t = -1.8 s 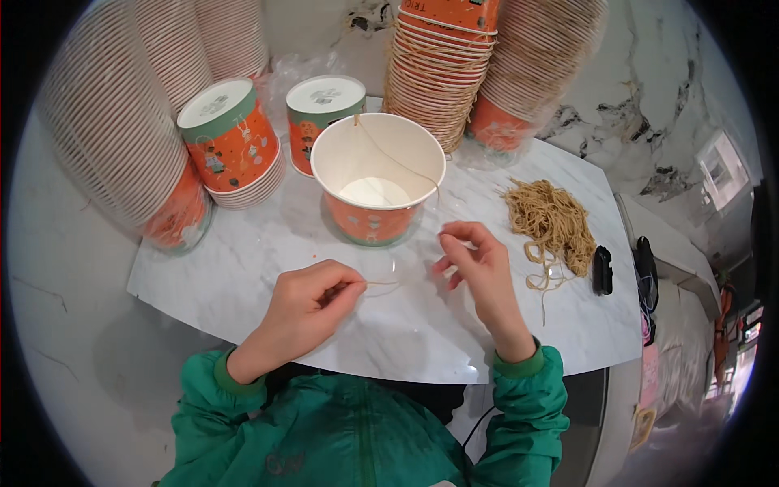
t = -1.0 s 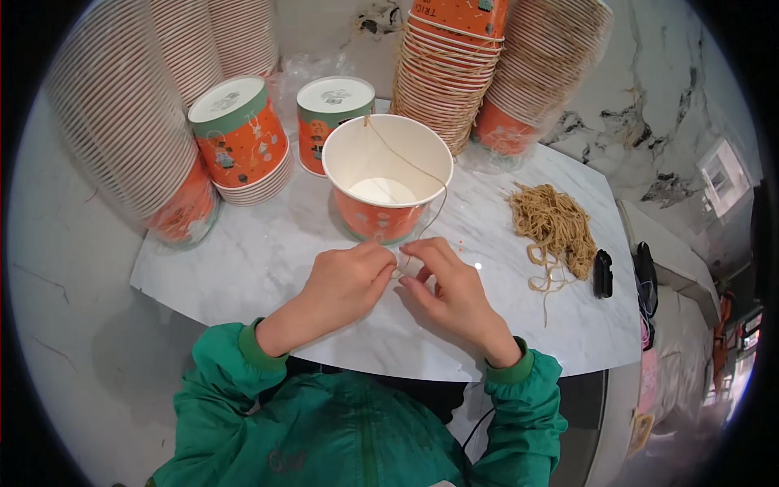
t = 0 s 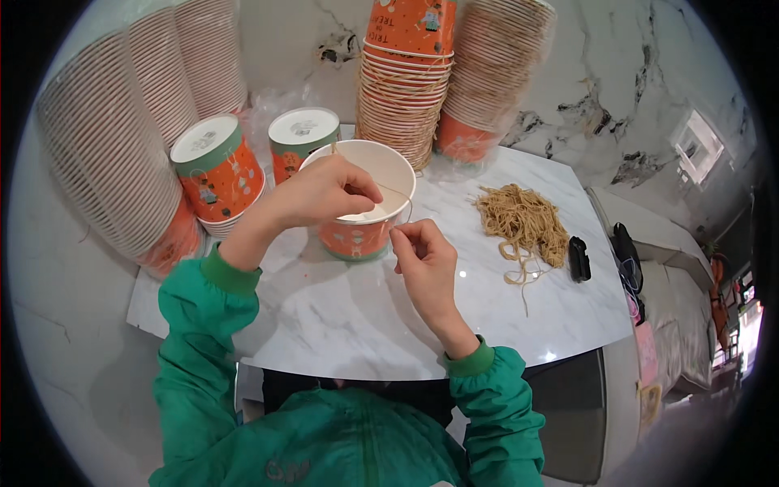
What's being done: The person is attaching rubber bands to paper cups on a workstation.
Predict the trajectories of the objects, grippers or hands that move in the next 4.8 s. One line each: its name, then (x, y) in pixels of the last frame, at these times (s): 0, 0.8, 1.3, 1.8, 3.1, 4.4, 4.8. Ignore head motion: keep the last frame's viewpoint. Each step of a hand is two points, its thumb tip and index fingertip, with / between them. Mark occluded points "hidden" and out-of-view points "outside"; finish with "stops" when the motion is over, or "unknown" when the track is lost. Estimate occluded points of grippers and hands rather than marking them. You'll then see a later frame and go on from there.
orange and green paper cup: (359, 203) (356, 202) (338, 199) stops
piece of tan twine: (405, 198) (413, 199) (394, 197) (392, 204) (390, 203) (386, 214) (384, 213)
left hand: (365, 200)/(371, 194) (384, 216)/(382, 220) (340, 254)/(338, 248) (354, 268)/(361, 271) (359, 260)/(354, 248) (354, 262)/(344, 264) (351, 263)/(343, 263)
right hand: (392, 233)/(396, 240) (393, 222)/(395, 226) (404, 234)/(392, 229) (362, 269)/(355, 259) (371, 274)/(367, 260) (383, 265)/(376, 253) (364, 268)/(361, 257)

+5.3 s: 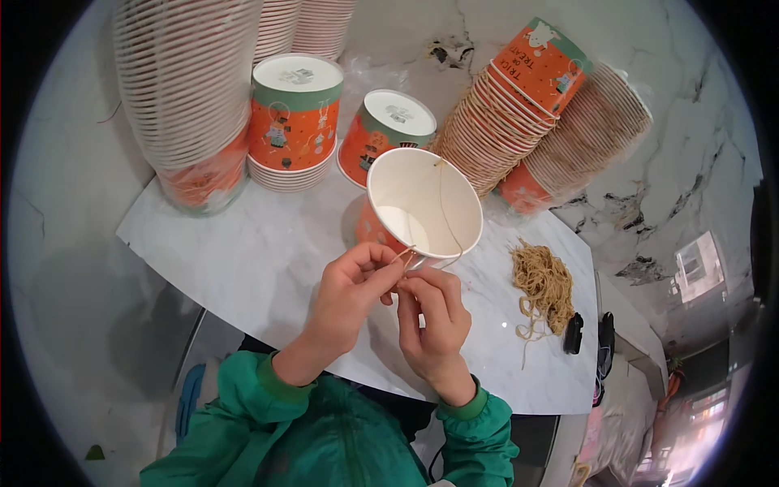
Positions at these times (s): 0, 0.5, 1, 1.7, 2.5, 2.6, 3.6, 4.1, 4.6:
orange and green paper cup: (419, 209) (412, 209) (417, 206) (425, 202) (424, 203) (423, 202) (443, 215) (432, 216) (422, 212)
piece of tan twine: (456, 242) (442, 237) (433, 226) (436, 204) (435, 206) (434, 205) (445, 236) (436, 237) (429, 234)
left hand: (397, 265)/(398, 266) (383, 278)/(382, 271) (370, 269)/(375, 261) (391, 257)/(392, 247) (406, 258)/(413, 251) (405, 257)/(411, 252) (405, 260)/(418, 259) (409, 266)/(424, 263) (407, 274)/(424, 270)
right hand: (404, 291)/(404, 280) (398, 275)/(394, 267) (391, 264)/(392, 251) (409, 254)/(418, 242) (416, 260)/(430, 237) (415, 260)/(428, 239) (459, 296)/(464, 286) (436, 288)/(443, 274) (425, 287)/(429, 272)

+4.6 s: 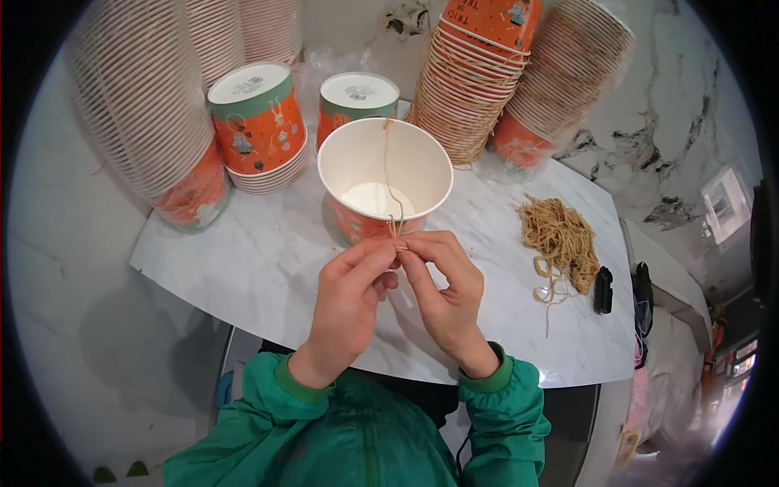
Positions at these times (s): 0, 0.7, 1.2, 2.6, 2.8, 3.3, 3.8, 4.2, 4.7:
left hand: (380, 247)/(400, 241) (380, 245)/(390, 243) (394, 265)/(393, 252) (384, 254)/(391, 257) (389, 263)/(391, 258) (376, 257)/(379, 247) (385, 247)/(386, 244) (371, 243)/(371, 241) (373, 241)/(375, 240)
right hand: (404, 259)/(403, 241) (405, 260)/(397, 250) (409, 262)/(400, 251) (438, 252)/(429, 241) (430, 245)/(412, 252) (396, 267)/(389, 265) (400, 274)/(398, 263) (410, 273)/(407, 241) (393, 272)/(400, 249)

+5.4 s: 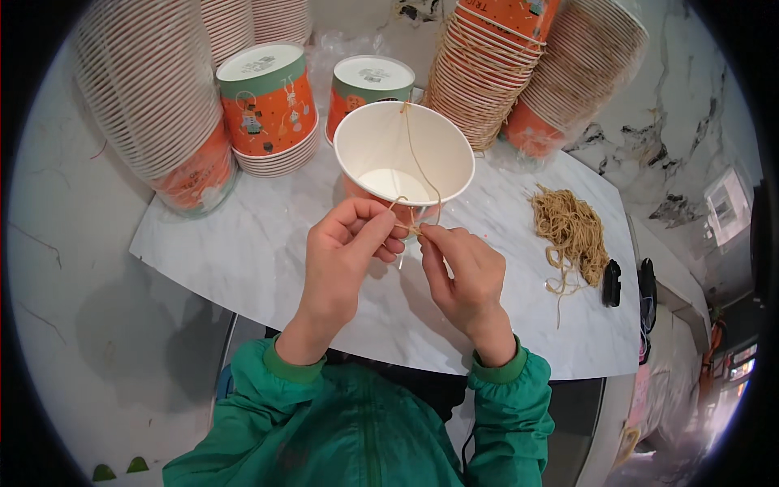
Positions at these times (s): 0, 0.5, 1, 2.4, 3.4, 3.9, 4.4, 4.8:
piece of tan twine: (435, 190) (436, 192) (432, 190) (418, 179) (416, 179) (416, 175) (414, 174) (419, 180)
left hand: (385, 215)/(392, 217) (405, 227)/(409, 235) (412, 235)/(415, 237) (387, 220)/(391, 223) (381, 210)/(383, 217) (390, 220)/(392, 222) (382, 213)/(382, 221) (376, 210)/(379, 216)
right hand: (430, 243)/(428, 230) (431, 247)/(426, 235) (431, 248)/(435, 234) (411, 246)/(411, 222) (411, 243)/(405, 218) (404, 236)/(412, 212) (410, 238)/(411, 218) (410, 243)/(408, 223)

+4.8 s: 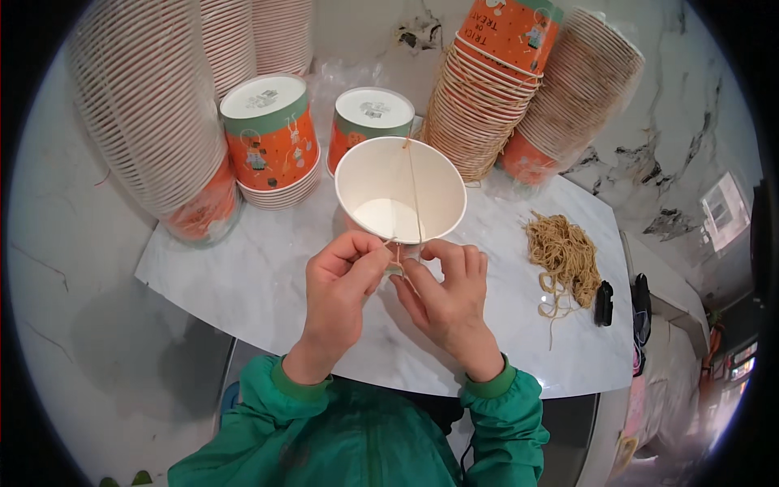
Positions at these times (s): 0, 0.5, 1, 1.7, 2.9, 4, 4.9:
orange and green paper cup: (399, 197) (398, 199) (399, 200) (387, 204) (387, 212) (425, 223) (394, 194)
piece of tan twine: (419, 222) (419, 224) (416, 220) (406, 232) (418, 241) (468, 243) (447, 172)
left hand: (379, 252)/(382, 258) (380, 266)/(380, 274) (377, 280)/(378, 285) (360, 266)/(361, 272) (388, 299)/(405, 276) (359, 263)/(373, 251) (303, 246)/(304, 233)
right hand: (410, 279)/(409, 262) (395, 293)/(404, 273) (392, 289)/(388, 273) (388, 299)/(390, 298) (422, 308)/(411, 288) (489, 237)/(494, 243) (418, 255)/(415, 241)

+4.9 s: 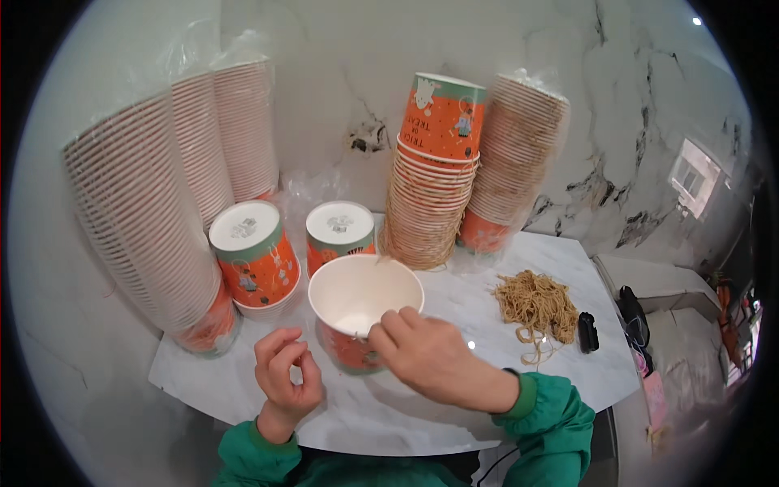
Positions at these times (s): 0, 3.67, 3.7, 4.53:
orange and green paper cup: (363, 309) (448, 126) stops
orange and green paper cup: (340, 236) (384, 301) (389, 302) (381, 313)
left hand: (301, 352)/(300, 344) (332, 304)/(339, 300) (334, 303)/(340, 300) (384, 339)/(391, 329)
right hand: (395, 346)/(390, 336) outside/(622, 478) outside/(643, 486) unknown

